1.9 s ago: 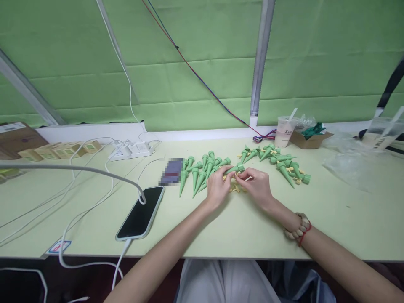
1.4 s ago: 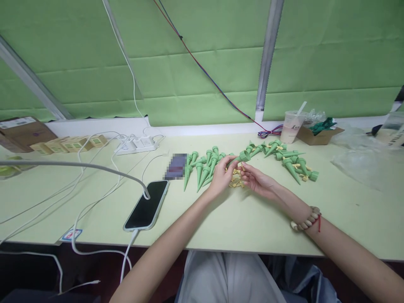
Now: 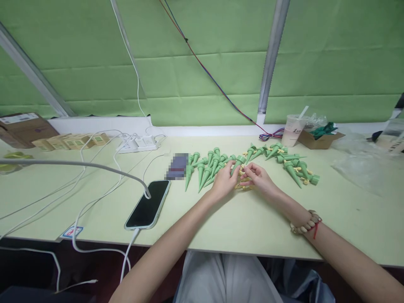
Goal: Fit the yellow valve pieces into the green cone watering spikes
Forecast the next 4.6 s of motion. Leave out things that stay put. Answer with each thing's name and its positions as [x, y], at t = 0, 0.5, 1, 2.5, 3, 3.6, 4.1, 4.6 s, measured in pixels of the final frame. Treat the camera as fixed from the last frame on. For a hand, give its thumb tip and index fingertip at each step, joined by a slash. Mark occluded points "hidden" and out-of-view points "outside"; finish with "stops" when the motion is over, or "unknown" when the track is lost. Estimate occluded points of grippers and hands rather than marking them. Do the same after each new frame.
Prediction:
right hand: [242, 167]/[246, 173] [242, 164]/[236, 172] [245, 165]/[243, 170] [242, 169]/[236, 170] [245, 170]/[249, 168] [239, 173]/[245, 171] [240, 171]/[240, 172] [243, 166]/[237, 172]

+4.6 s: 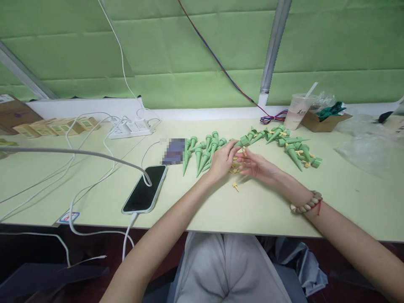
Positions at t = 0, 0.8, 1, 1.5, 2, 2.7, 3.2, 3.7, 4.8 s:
green cone watering spike: [241, 143] [237, 143] [238, 143] [237, 144] [236, 142] [229, 143] stops
small yellow valve piece: [235, 187] [235, 187] [235, 187] [235, 187] [235, 187] [231, 177] hidden hidden hidden
left hand: [236, 146]/[239, 143] [239, 147]/[238, 152] [238, 148]/[239, 148] [236, 148]/[234, 146] [235, 143]/[235, 148] [214, 146]/[214, 139] [227, 151]/[231, 144] [231, 154]/[232, 151] [238, 159]/[242, 156]
right hand: [242, 149]/[235, 156] [243, 154]/[242, 151] [243, 150]/[239, 152] [240, 152]/[246, 154] [245, 149]/[247, 156] [230, 186]/[230, 177] [248, 152]/[250, 146] [264, 154]/[270, 141] [266, 155]/[261, 145]

